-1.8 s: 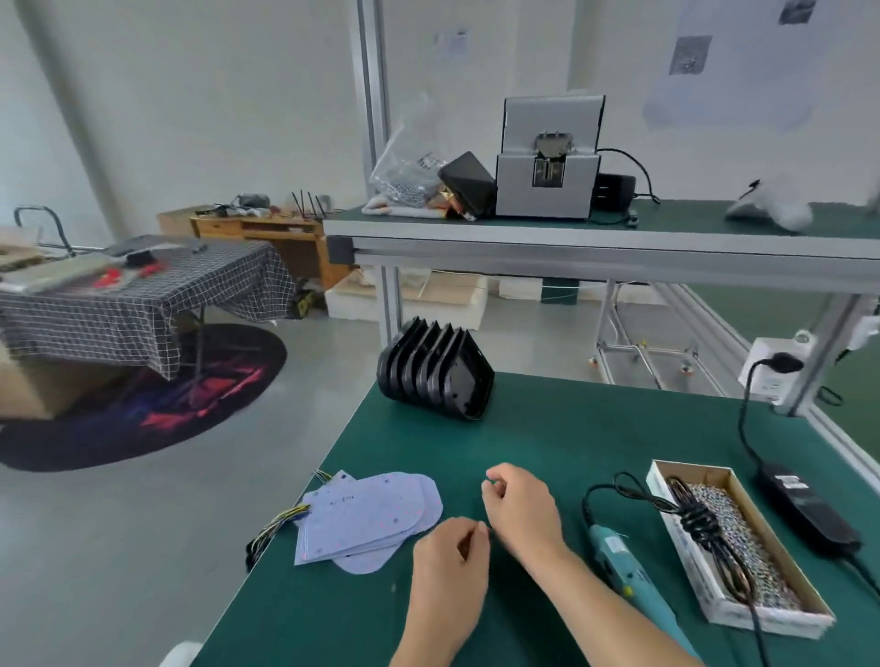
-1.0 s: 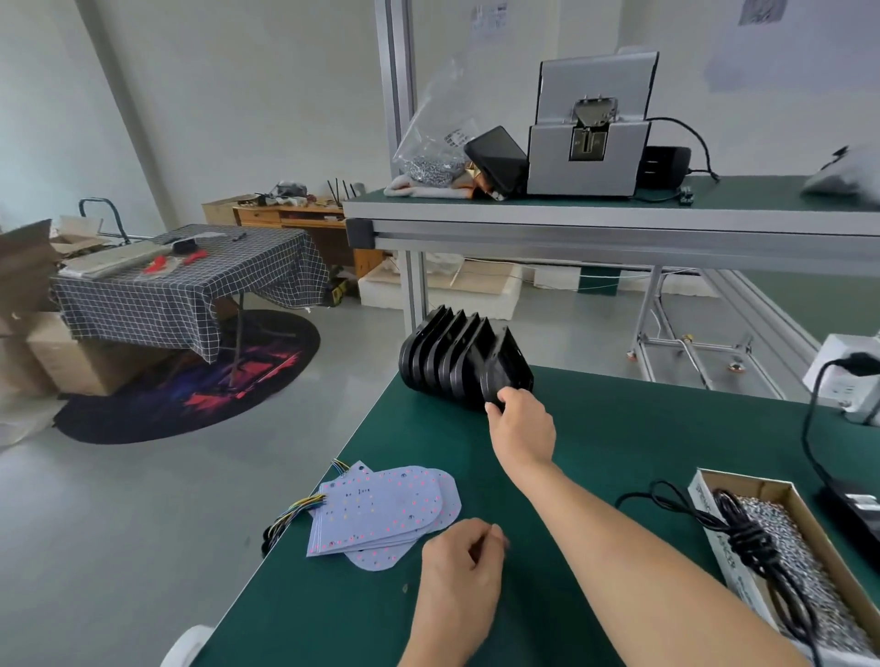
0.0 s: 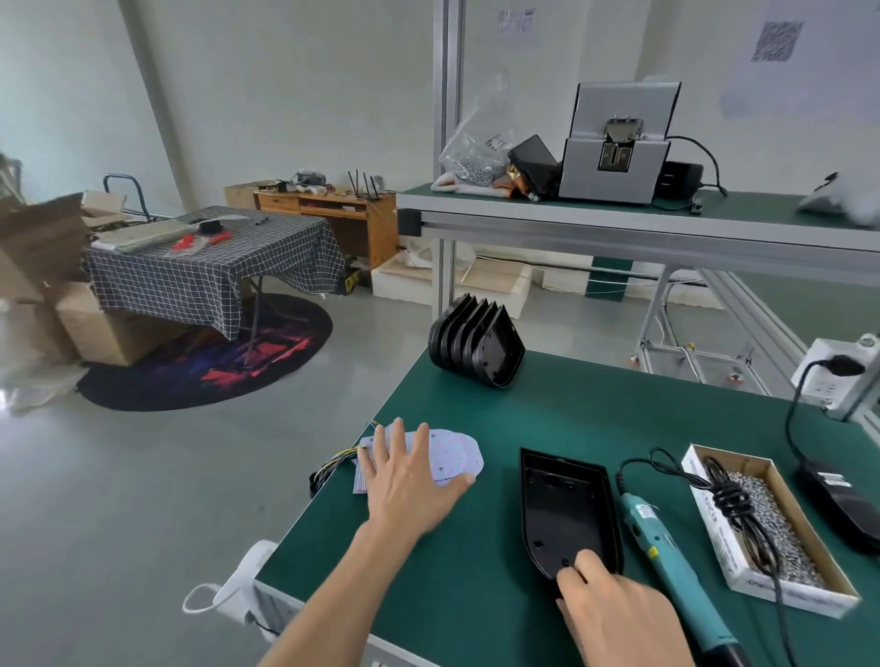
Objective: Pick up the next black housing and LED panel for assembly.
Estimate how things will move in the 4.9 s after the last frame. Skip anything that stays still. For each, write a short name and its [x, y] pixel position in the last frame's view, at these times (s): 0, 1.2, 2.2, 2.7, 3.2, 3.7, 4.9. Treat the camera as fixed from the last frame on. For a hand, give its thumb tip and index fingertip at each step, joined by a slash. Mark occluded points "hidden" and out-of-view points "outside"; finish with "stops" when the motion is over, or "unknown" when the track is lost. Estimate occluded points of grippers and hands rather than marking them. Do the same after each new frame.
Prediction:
white LED panel with cable: [429, 452] [405, 440] [345, 435] [365, 452] [355, 444] [383, 428] [384, 376]
stack of white LED panels: [440, 465] [440, 465] [440, 465] [440, 465] [440, 465] [440, 465] [404, 488]
left hand: [470, 470]/[426, 426] [407, 486]/[391, 406] [310, 484]/[315, 466] [306, 484]/[291, 501] [282, 437]/[274, 455] [313, 431]/[312, 457] [356, 457]/[368, 440]
right hand: [590, 666]/[595, 626] [444, 440]/[435, 454] [372, 422]/[360, 430] [397, 439]/[391, 442] [393, 450]/[387, 448] [417, 444]/[399, 447] [426, 389]/[403, 390]

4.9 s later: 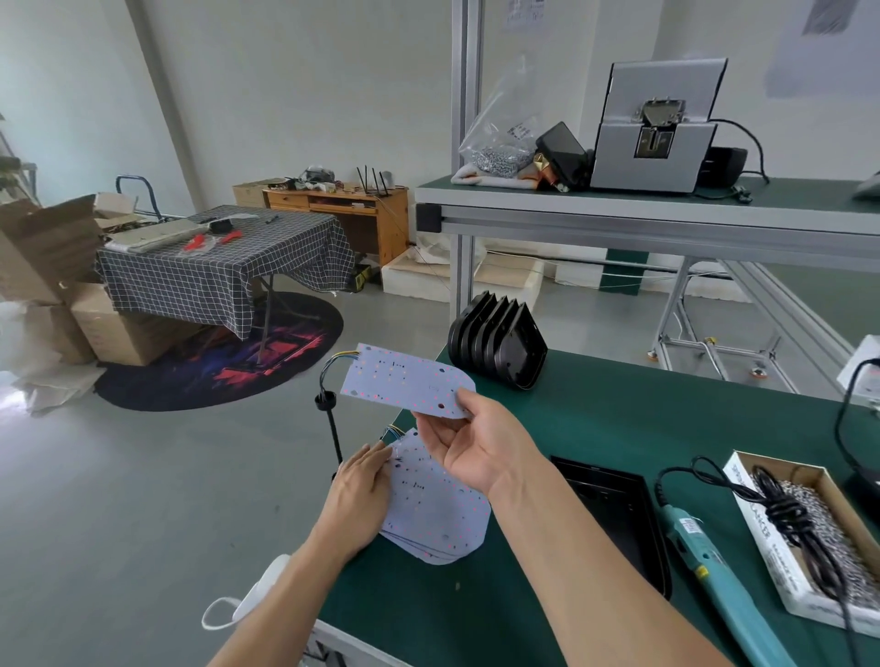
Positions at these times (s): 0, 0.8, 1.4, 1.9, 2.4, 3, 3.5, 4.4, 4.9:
black plastic housing: [616, 516] [616, 516] [616, 516] [616, 516] [616, 516] [616, 516] [610, 538] [628, 529] [636, 560]
white LED panel with cable: [407, 382] [423, 257] [797, 328] [839, 561] [854, 566] [853, 559] [853, 556] [875, 561] [869, 561]
left hand: [377, 466]/[389, 447] [264, 449]/[273, 471] [388, 308]/[405, 364] [587, 377]/[581, 426] [628, 393]/[593, 432] [606, 406]/[582, 393] [569, 509]/[565, 504] [598, 508]/[592, 484] [548, 479]/[569, 459]
right hand: [452, 395]/[426, 396] [480, 288]/[455, 278] [816, 390]/[776, 371] [836, 608]/[810, 595] [826, 575]/[775, 567] [604, 455]/[612, 482] [627, 450]/[621, 466] [604, 464]/[620, 461] [657, 540]/[633, 545]

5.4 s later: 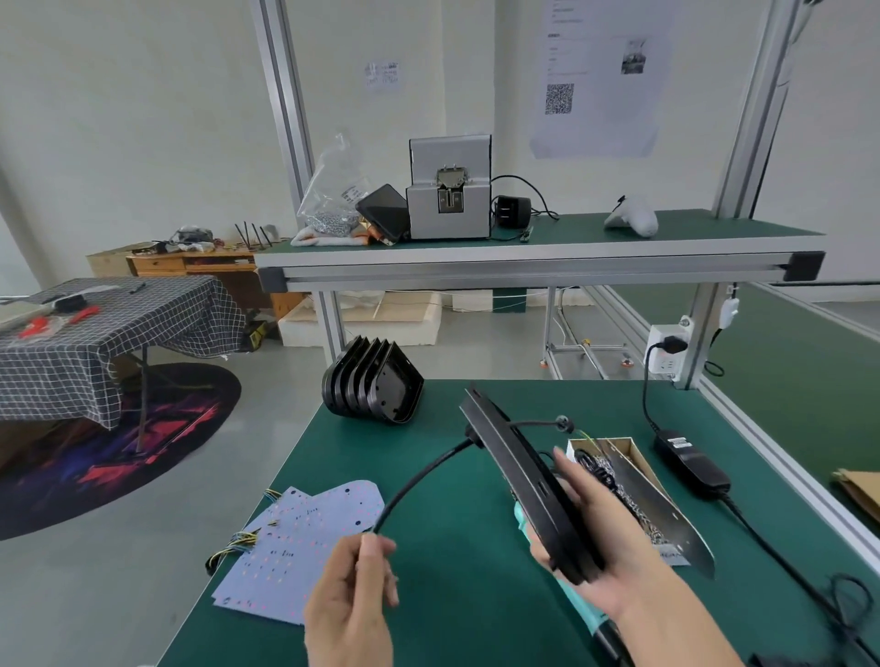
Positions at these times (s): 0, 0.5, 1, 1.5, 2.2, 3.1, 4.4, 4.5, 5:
black plastic housing: [529, 481] [511, 456] [513, 461] [517, 457] [501, 458] [507, 494] [504, 509] [499, 511] [509, 512]
white LED panel with cable: [660, 509] hidden hidden hidden hidden [573, 595] [577, 595] [551, 587] [571, 606]
left hand: [377, 532]/[396, 555] [292, 589]/[333, 604] [369, 511]/[329, 454] [455, 447]/[489, 407] [450, 419]/[456, 417] [474, 435]/[486, 418] [489, 449]/[491, 425] [486, 447]/[486, 426] [498, 452]/[503, 428]
right hand: [539, 452]/[508, 487] [549, 389]/[503, 441] [562, 398]/[529, 431] [565, 393]/[517, 395] [606, 424]/[603, 460] [515, 420]/[503, 387] [485, 424]/[482, 418] [480, 421]/[469, 414] [491, 423]/[490, 416]

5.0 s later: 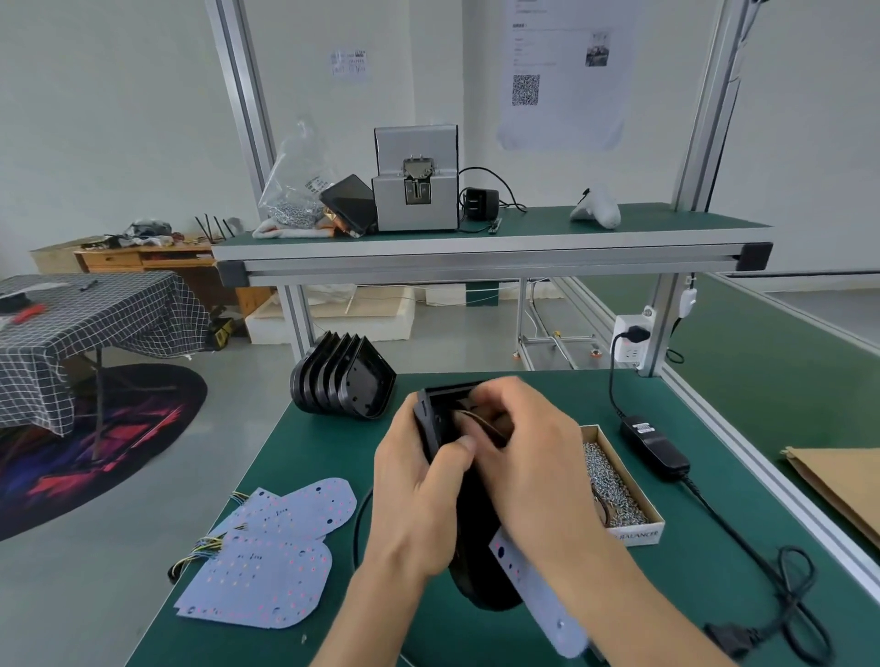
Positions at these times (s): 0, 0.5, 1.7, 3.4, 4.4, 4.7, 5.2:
black plastic housing: [474, 502] [454, 478] [479, 535] [509, 535] [504, 547] stops
white LED panel with cable: [539, 591] [544, 563] [488, 504] [502, 533] [499, 543] [500, 545] [507, 549]
left hand: [466, 443]/[471, 419] [433, 429]/[440, 409] [430, 417]/[482, 433] [455, 455]/[480, 465] [467, 455]/[449, 475] [455, 453]/[445, 484] [469, 461]/[460, 470]
right hand: [460, 415]/[459, 408] [517, 412]/[523, 373] [528, 444]/[524, 410] [526, 477]/[531, 427] [521, 474]/[538, 400] [516, 469]/[542, 394] [516, 460]/[537, 392]

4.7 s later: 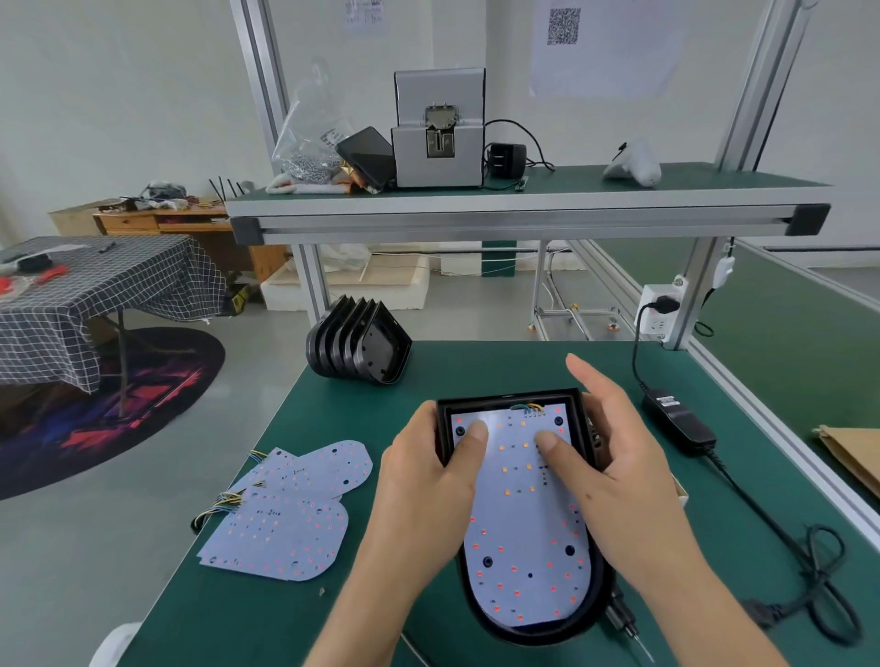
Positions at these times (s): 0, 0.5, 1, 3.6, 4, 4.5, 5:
black plastic housing: [525, 513] [532, 517] [500, 472] [586, 533] [473, 497] [505, 551] [496, 532]
white LED panel with cable: [523, 512] [530, 517] [498, 472] hidden hidden hidden hidden
left hand: [477, 418]/[467, 449] [493, 426]/[482, 436] [460, 393]/[460, 396] [492, 402]/[474, 418] [493, 383]/[497, 392] [473, 384]/[478, 363] [475, 398]/[485, 378]
right hand: [541, 436]/[573, 359] [541, 427]/[568, 356] [513, 524]/[508, 491] [586, 487]/[529, 493] [636, 416]/[591, 376] [490, 420]/[484, 407] [472, 455]/[484, 442]

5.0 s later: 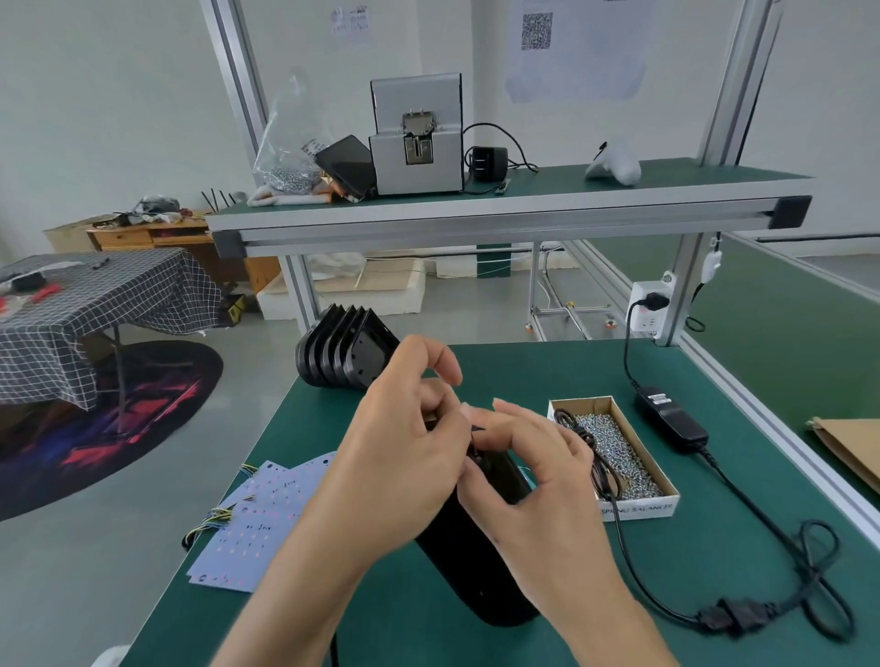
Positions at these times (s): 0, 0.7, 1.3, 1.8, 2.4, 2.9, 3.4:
black plastic housing: [474, 543] [469, 555] [452, 519] [451, 551] [459, 548] [460, 507] [470, 546]
left hand: [452, 407]/[458, 387] [461, 393]/[460, 377] [442, 370]/[442, 368] [455, 389]/[450, 374] [462, 392]/[455, 381] [437, 380]/[430, 381] [403, 364]/[393, 356]
right hand: [451, 465]/[462, 451] [463, 483]/[466, 472] [457, 463]/[453, 435] [438, 484]/[433, 450] [449, 484]/[452, 432] [484, 493]/[499, 389] [498, 449]/[445, 411]

